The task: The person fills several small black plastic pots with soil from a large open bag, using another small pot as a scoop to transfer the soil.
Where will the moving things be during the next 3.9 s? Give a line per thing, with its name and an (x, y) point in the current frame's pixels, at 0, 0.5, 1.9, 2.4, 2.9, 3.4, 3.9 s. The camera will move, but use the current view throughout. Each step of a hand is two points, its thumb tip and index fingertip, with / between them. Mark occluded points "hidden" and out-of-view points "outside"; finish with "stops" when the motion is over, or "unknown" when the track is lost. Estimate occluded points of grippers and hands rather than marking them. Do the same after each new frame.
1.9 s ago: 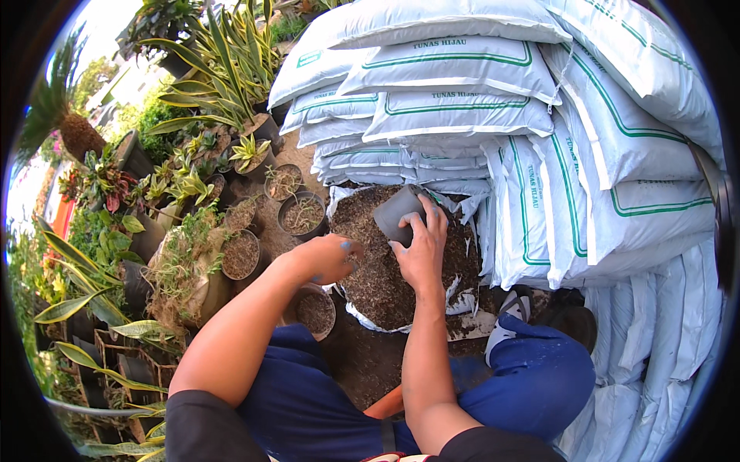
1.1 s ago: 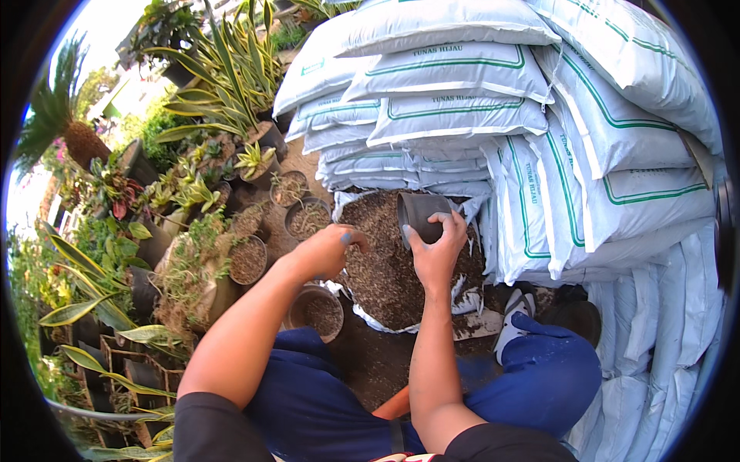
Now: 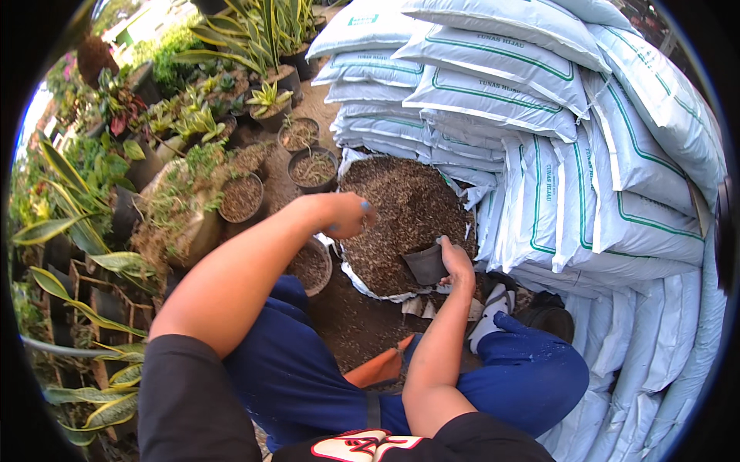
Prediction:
small black plastic pot: (425, 264) (428, 240) (435, 175) (438, 165) (459, 172) (467, 205) (456, 211)
left hand: (356, 228)/(368, 223) (356, 229)/(366, 222) (362, 224)/(375, 216) (366, 225)/(377, 216) (369, 222)/(381, 215) (366, 220)/(380, 212) (345, 221)/(358, 212)
right hand: (440, 237)/(442, 252) (437, 227)/(450, 231) (417, 202)/(445, 188) (422, 200)/(441, 190) (438, 195)/(460, 191) (456, 216)/(474, 209) (437, 219)/(454, 219)

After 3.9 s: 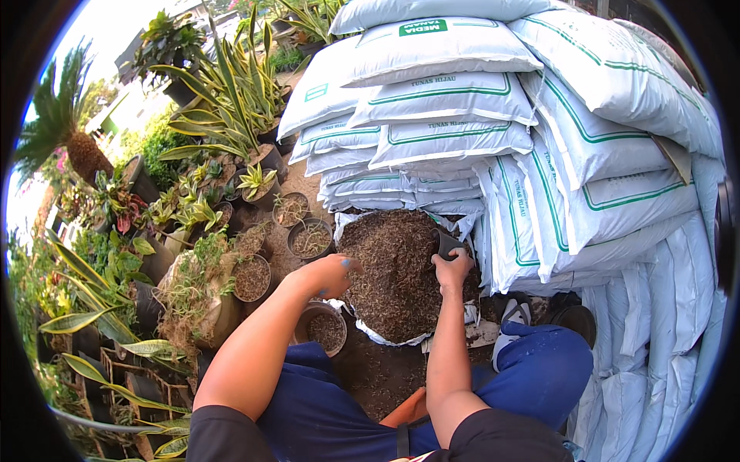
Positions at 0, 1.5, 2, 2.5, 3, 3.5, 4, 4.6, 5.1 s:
small black plastic pot: (451, 246) (435, 231) (443, 310) (425, 320) (418, 304) (436, 238) (385, 212) (432, 222) (445, 228)
left hand: (348, 283)/(358, 272) (374, 261)/(393, 254) (380, 276)/(405, 271) (365, 281)/(386, 271) (349, 286)/(367, 272) (345, 295)/(364, 278) (343, 294)/(354, 276) stops
right hand: (435, 258)/(451, 254) (427, 253)/(451, 243) (451, 298)/(467, 298) (438, 293)/(439, 301) (425, 275)/(432, 285) (428, 260)/(446, 239) (402, 230)/(395, 205) (437, 228)/(445, 229) (434, 240)/(448, 230)

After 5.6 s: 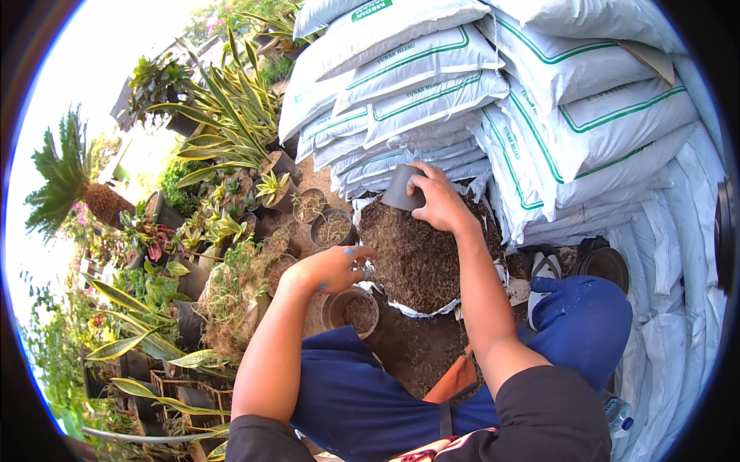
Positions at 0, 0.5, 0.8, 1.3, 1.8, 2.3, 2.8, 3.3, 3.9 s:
small black plastic pot: (404, 188) (423, 160) (447, 181) (406, 190) (384, 187) (358, 215) (367, 228) (400, 261) (405, 257)
brown plastic pot with a little soil: (350, 313) (350, 313) (350, 313) (350, 313) (350, 313) (348, 314) (310, 319) stops
left hand: (361, 275)/(373, 254) (362, 271)/(373, 254) (366, 274)/(375, 256) (356, 286)/(358, 267) (346, 283)/(352, 265) (383, 328)/(385, 308) (345, 332)/(343, 323) (399, 303)/(380, 292) (367, 283)/(357, 284)
right hand: (420, 210)/(418, 192) (432, 188)/(438, 168) (443, 188)/(459, 172) (416, 209)/(408, 183) (394, 212)/(383, 182) (370, 228)/(359, 200) (377, 236)/(365, 207) (408, 265)/(399, 237) (434, 270)/(395, 236)

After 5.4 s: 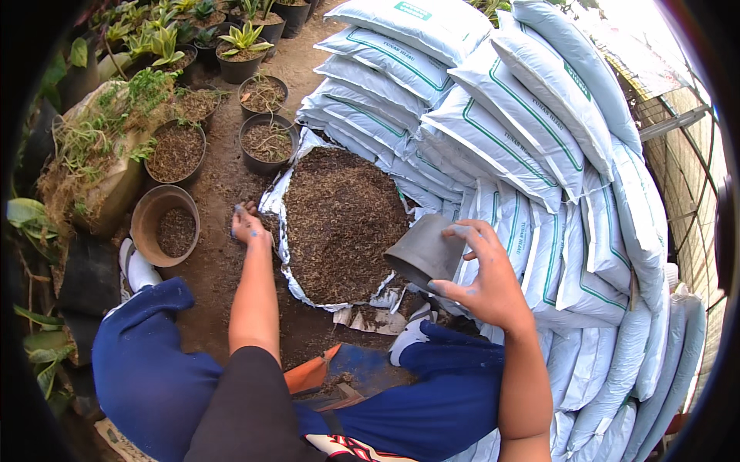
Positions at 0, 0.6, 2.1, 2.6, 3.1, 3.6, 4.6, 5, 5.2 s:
small black plastic pot: (424, 252) (395, 255) (408, 214) (406, 243) (386, 237) (382, 241) (401, 223) (415, 222) (414, 249)
left hand: (232, 205)/(239, 202) (269, 220)/(262, 209) (334, 200)/(341, 163) (357, 219)/(353, 184) (343, 205)/(338, 171) (344, 208)/(351, 193) (349, 176)/(333, 170) (347, 182)/(339, 174) (348, 196)/(350, 173)
right hand: (436, 282)/(447, 231) (407, 283)/(416, 234) (397, 227)/(434, 200) (400, 247)/(422, 266) (375, 237)/(397, 250) (374, 248)/(397, 245) (375, 241)/(418, 230) (390, 246)/(434, 232) (391, 259)/(429, 256)

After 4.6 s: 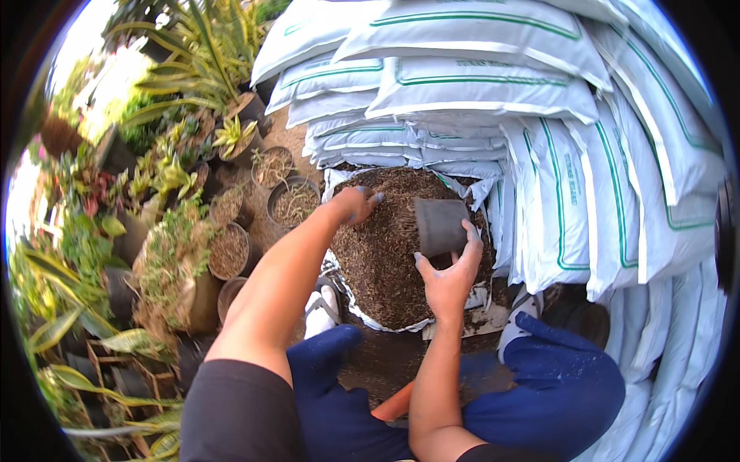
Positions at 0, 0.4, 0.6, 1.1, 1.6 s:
small black plastic pot: (442, 226) (456, 218) (481, 240) (452, 236) (456, 220)
left hand: (384, 197)/(373, 196) (386, 203)/(378, 198) (394, 216)/(388, 192) (398, 224)/(392, 204) (394, 206)/(390, 199)
right hand: (423, 257)/(464, 224) (442, 254)/(481, 219) (461, 261)/(500, 241) (432, 258)/(471, 231) (446, 255)/(485, 218)

